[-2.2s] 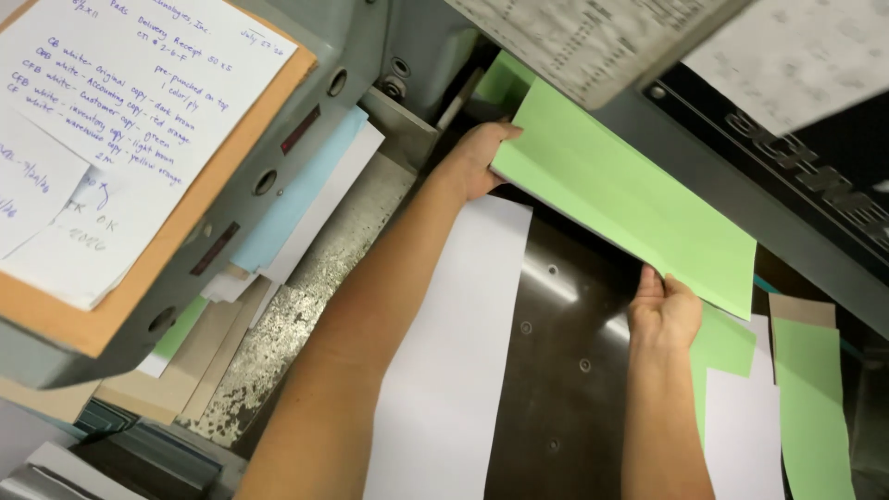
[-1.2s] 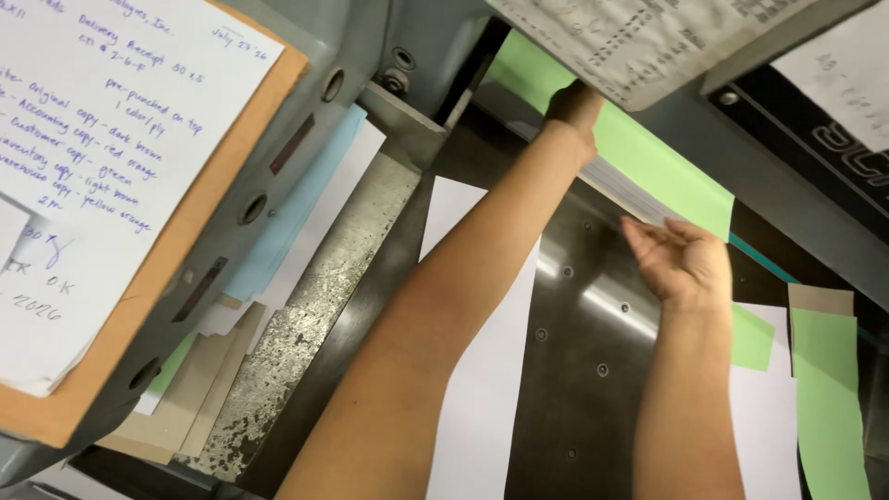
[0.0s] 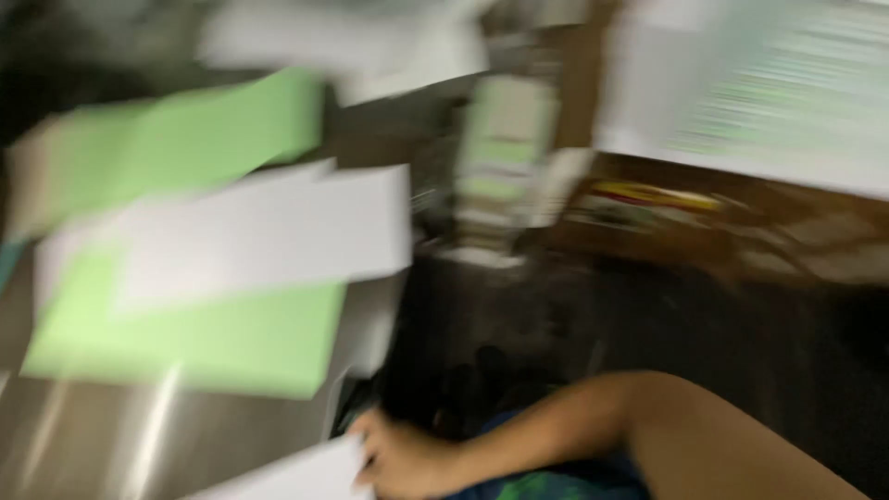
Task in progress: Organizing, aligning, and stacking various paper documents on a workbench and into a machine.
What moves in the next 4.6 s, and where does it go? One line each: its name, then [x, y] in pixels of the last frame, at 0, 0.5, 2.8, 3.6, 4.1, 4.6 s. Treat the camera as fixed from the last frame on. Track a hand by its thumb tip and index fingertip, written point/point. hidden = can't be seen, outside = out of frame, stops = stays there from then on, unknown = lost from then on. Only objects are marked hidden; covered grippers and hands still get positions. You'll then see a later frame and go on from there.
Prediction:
long blank white sheet: [285, 479] [363, 400] hidden hidden hidden hidden
green-covered batch of blue and white sheets: hidden hidden outside outside outside [873, 353]
right hand: [358, 473]/[347, 435] [453, 343]/[444, 337] outside outside outside outside

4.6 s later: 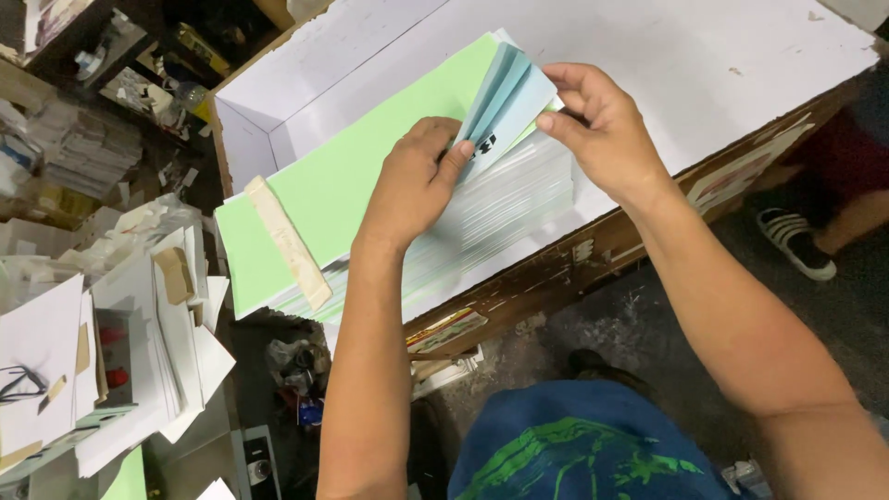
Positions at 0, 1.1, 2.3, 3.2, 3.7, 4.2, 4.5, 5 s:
bundle of printed BETA forms: hidden hidden outside [811, 61] [756, 18] [540, 131] [528, 337] outside
green-covered batch of blue and white sheets: [364, 178] [438, 102] [465, 166] [465, 166] [465, 166] [465, 166] [465, 166] hidden
left hand: [469, 146]/[464, 138] [393, 166]/[384, 165] [613, 296]/[615, 269] [723, 186]/[730, 177] [649, 163]/[662, 153] [506, 261]/[504, 246] [465, 441]/[458, 412] outside
right hand: [540, 121]/[542, 76] [726, 186]/[733, 167] outside [767, 203]/[791, 181] [810, 122]/[775, 121] [627, 122]/[581, 149] [671, 204]/[595, 203] [494, 405]/[473, 381]

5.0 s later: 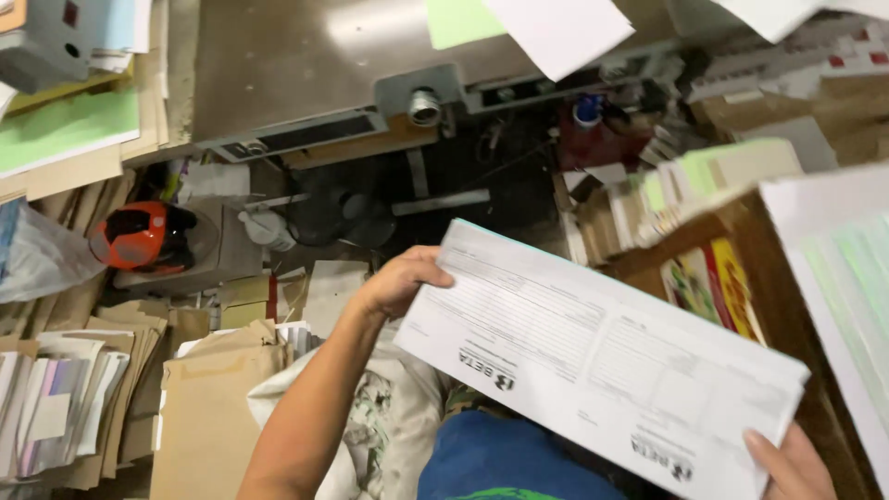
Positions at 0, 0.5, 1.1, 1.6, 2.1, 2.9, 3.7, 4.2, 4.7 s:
bundle of printed BETA forms: [600, 364] [364, 112] [332, 66] outside outside outside outside outside outside
left hand: [448, 282]/[472, 267] [247, 149]/[252, 129] [232, 79]/[235, 92] [206, 39]/[191, 30] [205, 31]/[176, 19] [202, 44]/[181, 33] [227, 50]/[210, 40] [231, 48]/[225, 43] [238, 49]/[232, 43]
right hand: [743, 416]/[740, 379] [480, 82]/[481, 55] [409, 15]/[421, 19] outside outside outside outside outside outside

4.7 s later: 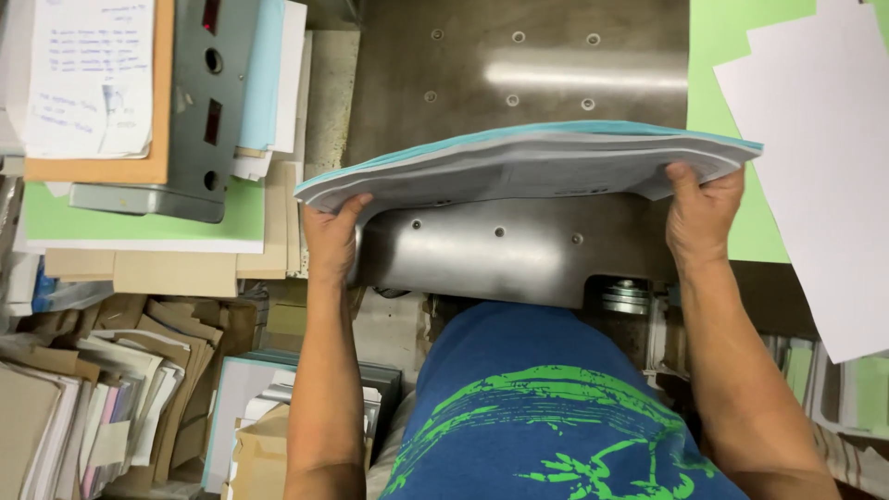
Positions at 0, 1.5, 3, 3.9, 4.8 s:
green-topped paper stack: hidden hidden outside outside [512, 57]
bundle of printed BETA forms: [528, 164] [498, 188] [497, 216] stops
left hand: [369, 199]/[361, 184] [453, 194]/[435, 152] [436, 203]/[420, 165] [394, 123]/[357, 108] [406, 115]/[362, 43]
right hand: [670, 164]/[692, 145] [449, 213]/[452, 164] outside [664, 18]/[664, 4] [735, 79]/[779, 37]

